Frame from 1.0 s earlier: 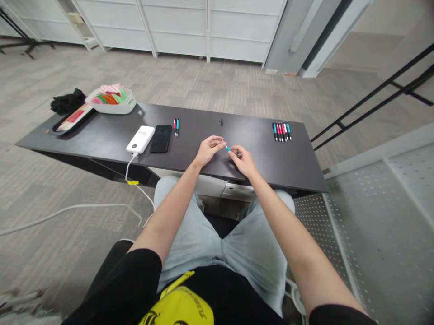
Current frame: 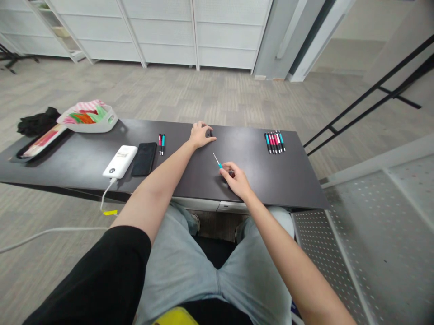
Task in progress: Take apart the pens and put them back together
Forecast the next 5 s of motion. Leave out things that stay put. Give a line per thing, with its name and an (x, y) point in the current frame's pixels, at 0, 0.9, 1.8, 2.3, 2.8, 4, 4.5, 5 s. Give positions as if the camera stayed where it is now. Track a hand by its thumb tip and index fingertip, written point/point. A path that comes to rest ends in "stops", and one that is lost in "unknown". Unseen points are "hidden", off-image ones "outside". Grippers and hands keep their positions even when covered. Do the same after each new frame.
black pen grip section: (211, 133) (201, 153) (205, 158) (213, 164) stops
left hand: (213, 140)/(212, 132) (203, 148)/(197, 148) (208, 152)/(201, 151) (214, 163)/(205, 158) (214, 165)/(210, 161) stops

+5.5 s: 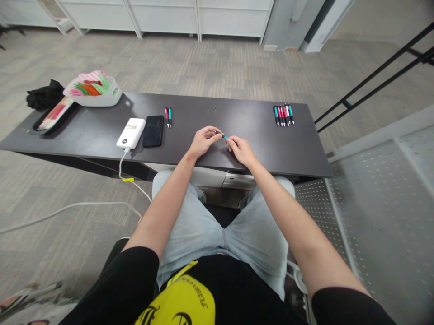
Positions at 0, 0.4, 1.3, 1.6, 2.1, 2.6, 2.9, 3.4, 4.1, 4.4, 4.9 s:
left hand: (224, 136)/(218, 133) (224, 136)/(219, 130) (217, 111)/(214, 111) (217, 129)/(211, 130) (217, 130)/(209, 130) (219, 132)/(211, 132) (220, 133)/(212, 130) (220, 133)/(212, 131) (223, 130)/(214, 143) (222, 133)/(214, 143) (221, 132)/(211, 144)

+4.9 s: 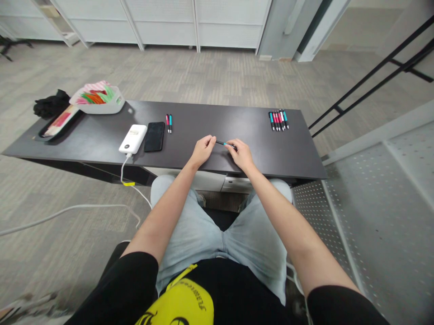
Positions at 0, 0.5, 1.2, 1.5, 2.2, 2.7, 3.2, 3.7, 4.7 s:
teal pen: (227, 144) (227, 145) (226, 145) (234, 140) (237, 146) (238, 145) (261, 127) (260, 126) (269, 119)
black pen grip section: (220, 143) (219, 142) (220, 143) (225, 141) (233, 153) (235, 154) hidden hidden hidden
left hand: (220, 137)/(210, 148) (215, 137)/(208, 147) (218, 135)/(212, 147) (221, 142)/(218, 149) (220, 141)/(217, 147) (222, 150)/(221, 141) stops
right hand: (222, 145)/(224, 149) (221, 146)/(224, 148) (222, 146)/(222, 149) (234, 135)/(242, 134) (238, 129)/(242, 128) (236, 129)/(240, 131) (257, 124)/(259, 120) (261, 133)/(263, 132) (270, 128)/(272, 124)

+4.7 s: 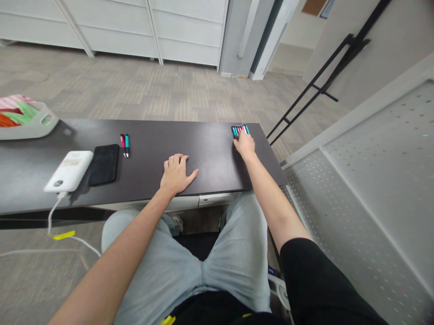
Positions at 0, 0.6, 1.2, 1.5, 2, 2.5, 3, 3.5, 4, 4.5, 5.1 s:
teal pen: (127, 144) (127, 144) (127, 141) (132, 138) (184, 131) (198, 132) (194, 131) (194, 131) (201, 144) (200, 139) (204, 138)
black pen grip section: hidden hidden hidden hidden hidden hidden (188, 127) (190, 130) (194, 141) (194, 138) (197, 137)
left hand: (196, 169)/(193, 157) (196, 167)/(193, 155) (131, 141)/(129, 145) (136, 142)/(134, 145) (182, 136)/(179, 136) (196, 130)/(189, 133) (184, 117)/(190, 120) (185, 120)/(188, 128) (191, 131)/(192, 137) (194, 127)/(192, 133) (193, 126)/(191, 131)
right hand: (237, 141)/(238, 137) (217, 153)/(215, 152) (216, 151)/(212, 150) (216, 151)/(212, 151) (215, 153)/(212, 149) (197, 136)/(195, 139) (192, 137)/(192, 143) (193, 131)/(196, 143) (198, 148)/(199, 152) (196, 141)/(199, 149) (197, 143)/(201, 141)

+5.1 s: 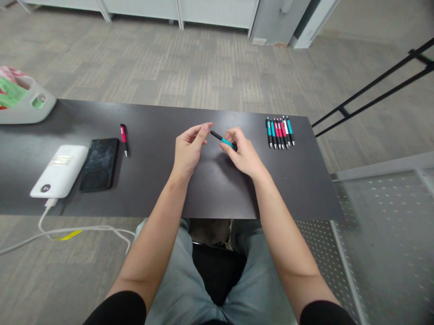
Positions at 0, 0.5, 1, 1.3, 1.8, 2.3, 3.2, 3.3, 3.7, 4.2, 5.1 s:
teal pen: (226, 142) (230, 144) (225, 141) (217, 140) (218, 139) (226, 137) (223, 142) (223, 142) (223, 143) (221, 143) (220, 137)
black pen grip section: (216, 135) (221, 140) (217, 137) (212, 136) (210, 133) (197, 131) (208, 133) (208, 133) (215, 139) (216, 140) (215, 135)
left hand: (212, 120)/(209, 126) (199, 146)/(194, 145) (212, 144)/(202, 134) (222, 132)/(212, 135) (217, 125)/(206, 130) (201, 128)/(193, 126) (213, 125)/(196, 129) (213, 127)/(196, 129) (224, 138)/(204, 137) (225, 136)/(212, 138) (225, 124)/(210, 134)
right hand: (216, 144)/(221, 141) (222, 148)/(229, 145) (217, 143)/(225, 144) (213, 139)/(214, 150) (212, 139)/(215, 150) (221, 137)/(224, 146) (216, 143)/(219, 150) (216, 143)/(219, 150) (214, 144)/(218, 151) (212, 141)/(214, 151) (214, 138)/(213, 140)

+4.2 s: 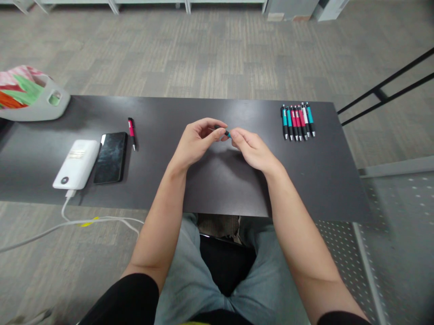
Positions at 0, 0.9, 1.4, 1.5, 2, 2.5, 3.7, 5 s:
teal pen: (229, 135) (228, 128) (230, 130) (230, 131) (226, 132) (227, 133) (237, 132) (238, 132)
black pen grip section: (224, 132) (223, 127) (222, 126) (221, 126) (220, 130) (219, 128) (200, 113) (206, 136)
left hand: (234, 127)/(220, 130) (234, 113)/(217, 126) (231, 111)/(216, 125) (230, 111)/(215, 126) (229, 114)/(214, 128) (228, 112)/(214, 128) (199, 96)/(196, 111) (211, 145)/(215, 130)
right hand: (220, 133)/(223, 144) (222, 129)/(221, 132) (220, 129)/(221, 128) (218, 130)/(221, 127) (217, 133)/(220, 138) (217, 133)/(223, 134) (224, 129)/(224, 132) (224, 131)/(226, 135)

